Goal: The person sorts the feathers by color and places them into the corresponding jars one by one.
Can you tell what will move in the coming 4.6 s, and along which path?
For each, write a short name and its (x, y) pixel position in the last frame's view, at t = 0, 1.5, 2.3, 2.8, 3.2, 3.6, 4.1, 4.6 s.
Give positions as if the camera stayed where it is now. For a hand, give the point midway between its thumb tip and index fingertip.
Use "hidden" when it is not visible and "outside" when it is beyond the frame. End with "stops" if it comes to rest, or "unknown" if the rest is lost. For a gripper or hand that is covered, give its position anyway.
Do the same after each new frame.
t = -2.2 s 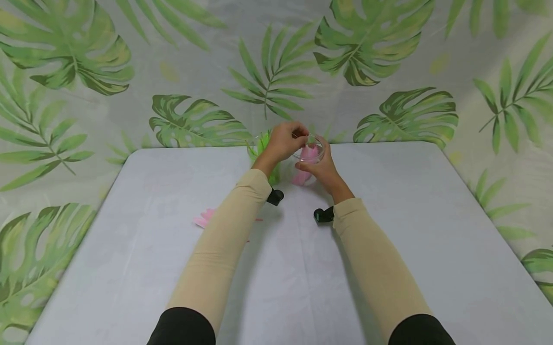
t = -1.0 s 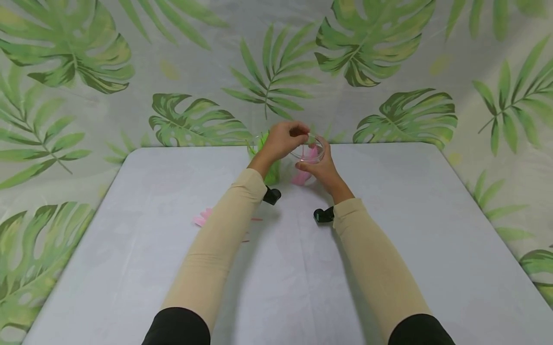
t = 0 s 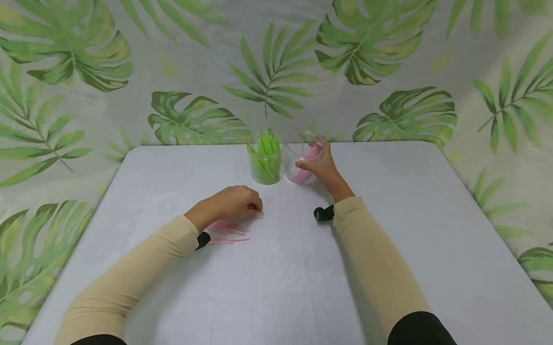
pink feather: (245, 216) hidden (276, 116) (299, 139) (300, 151) (299, 157) stops
left hand: (262, 213) (264, 166) (291, 95) (308, 119) (308, 131) (308, 136) stops

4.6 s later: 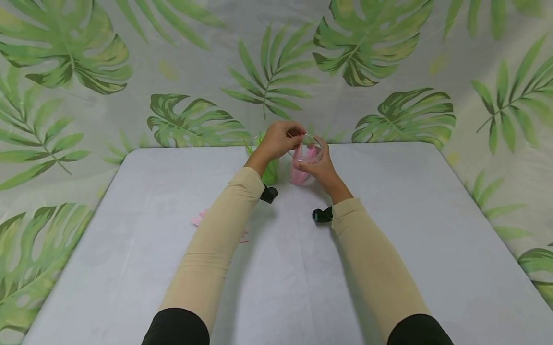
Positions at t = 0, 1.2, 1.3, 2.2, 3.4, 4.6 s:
pink feather: (222, 221) (222, 221) (222, 221) (222, 221) (228, 225) (245, 150)
left hand: (307, 137) (308, 135) (306, 133) (249, 215) (242, 224) (273, 129)

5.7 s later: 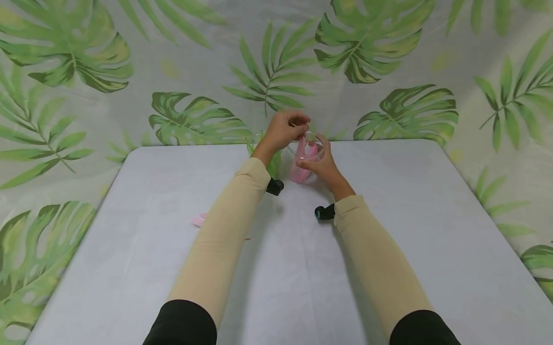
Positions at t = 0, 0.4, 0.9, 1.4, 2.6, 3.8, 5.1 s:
pink feather: (205, 217) (205, 217) (205, 217) (205, 217) (205, 217) (221, 223) (242, 150)
left hand: (313, 124) (311, 128) (311, 130) (312, 130) (261, 207) (246, 220) (280, 125)

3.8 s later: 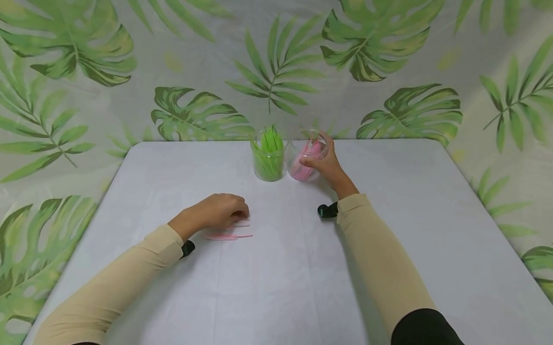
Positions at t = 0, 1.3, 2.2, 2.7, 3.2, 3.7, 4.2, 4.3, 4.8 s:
pink feather: (230, 219) (255, 145) (299, 127) (311, 144) (309, 149) stops
left hand: (248, 218) (285, 122) (307, 104) (319, 121) (316, 127) (317, 129) stops

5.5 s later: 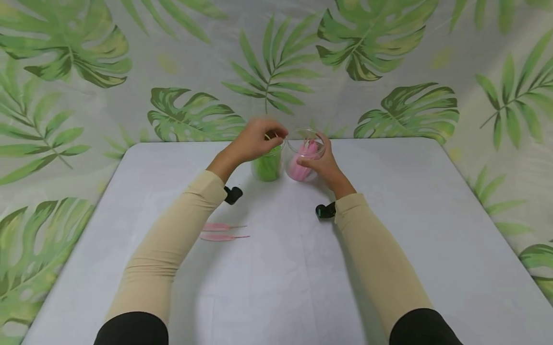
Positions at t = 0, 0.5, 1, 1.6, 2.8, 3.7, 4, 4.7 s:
pink feather: (218, 227) (218, 227) (223, 228) (224, 230) (245, 161) (305, 135) (300, 146) (305, 150)
left hand: (289, 140) (249, 211) (244, 224) (244, 224) (265, 134) (309, 112) (311, 120) (315, 129)

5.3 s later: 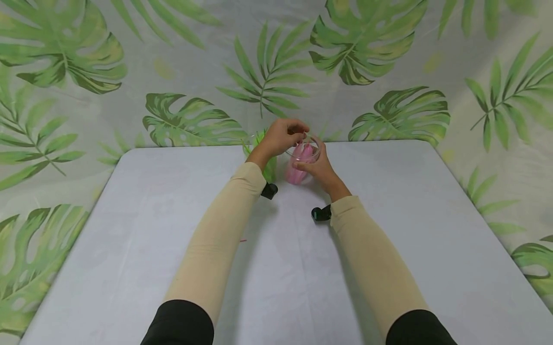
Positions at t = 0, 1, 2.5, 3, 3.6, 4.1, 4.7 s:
pink feather: (221, 242) (221, 242) (225, 244) (235, 179) (254, 137) (275, 138) (298, 140)
left hand: (310, 134) (302, 134) (244, 239) (257, 173) (279, 121) (305, 111) (308, 116)

